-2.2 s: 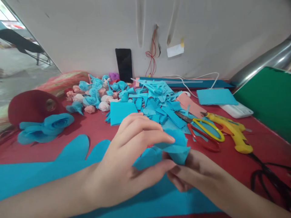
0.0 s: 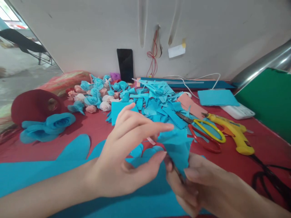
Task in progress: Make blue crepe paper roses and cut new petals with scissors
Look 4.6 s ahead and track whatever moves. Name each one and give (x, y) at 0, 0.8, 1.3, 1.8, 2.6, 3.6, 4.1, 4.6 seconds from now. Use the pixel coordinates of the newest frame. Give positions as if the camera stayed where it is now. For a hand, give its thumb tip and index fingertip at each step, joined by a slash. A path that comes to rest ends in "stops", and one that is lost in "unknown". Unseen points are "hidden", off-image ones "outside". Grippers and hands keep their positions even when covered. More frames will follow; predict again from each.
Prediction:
blue crepe paper rose: (176, 147) (168, 146) (170, 145) (168, 149) (167, 151) (171, 151) (187, 168) (188, 184)
left hand: (162, 150)/(172, 135) (170, 153)/(164, 154) (167, 151)/(165, 156) (167, 156)/(167, 165) (166, 163)/(170, 165) (156, 151)/(168, 163) unknown
right hand: (181, 169)/(168, 173) (171, 160)/(163, 161) (165, 161)/(161, 152) (176, 168)/(164, 164) (172, 174)/(160, 170) (170, 172)/(158, 170) (169, 167)/(162, 157) (168, 159)/(155, 155)

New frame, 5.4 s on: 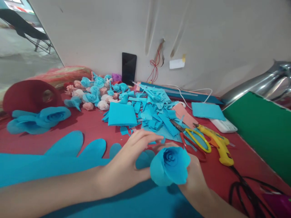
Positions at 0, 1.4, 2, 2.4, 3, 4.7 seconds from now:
blue crepe paper rose: (170, 165) (183, 154) (184, 155) (179, 167) (165, 164) (177, 167)
blue crepe paper petal: (66, 145) (66, 145) (63, 147) (92, 134) (158, 131) (158, 140)
left hand: (160, 168)/(166, 141) (59, 137)/(67, 144) (66, 142)/(65, 143) (77, 130)/(75, 128) (168, 122)/(168, 129) (183, 114)/(133, 126)
right hand: (165, 157)/(157, 158) (159, 151)/(155, 156) (158, 154)/(153, 155) (165, 161)/(156, 164) (163, 170)/(153, 166) (166, 185)/(163, 171)

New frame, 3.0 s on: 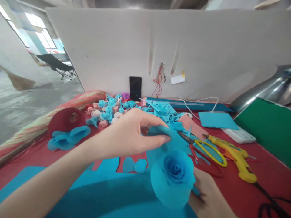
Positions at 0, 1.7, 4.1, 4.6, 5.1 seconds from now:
blue crepe paper rose: (174, 176) (186, 179) (201, 141) (197, 142) (191, 140)
blue crepe paper petal: (164, 145) (163, 153) (195, 152) (197, 158) (206, 159)
left hand: (169, 139)/(170, 144) (176, 134)/(143, 143) (200, 160)/(216, 159) (204, 172)/(204, 169) (205, 168)/(200, 162)
right hand: (173, 181)/(163, 178) (177, 197)/(173, 184) unknown

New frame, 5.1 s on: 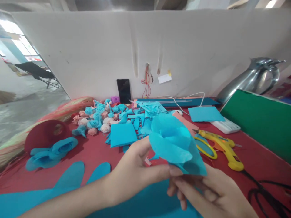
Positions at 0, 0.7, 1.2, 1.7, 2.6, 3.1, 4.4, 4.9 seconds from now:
blue crepe paper rose: (173, 142) (162, 147) (162, 146) (160, 152) (161, 154) (160, 183) (161, 169) (156, 173)
blue crepe paper petal: (191, 159) (190, 159) (191, 160) (191, 161) (192, 162) (177, 185) (176, 162) (178, 167)
left hand: (184, 173)/(180, 165) (180, 171)/(170, 135) (182, 169)/(171, 141) (180, 173)/(169, 147) unknown
right hand: (177, 178)/(180, 197) (179, 172)/(172, 167) (174, 181)/(176, 190) (180, 175)/(186, 195) (178, 172)/(184, 188) (176, 189)/(177, 199) (196, 201)/(191, 185) unknown

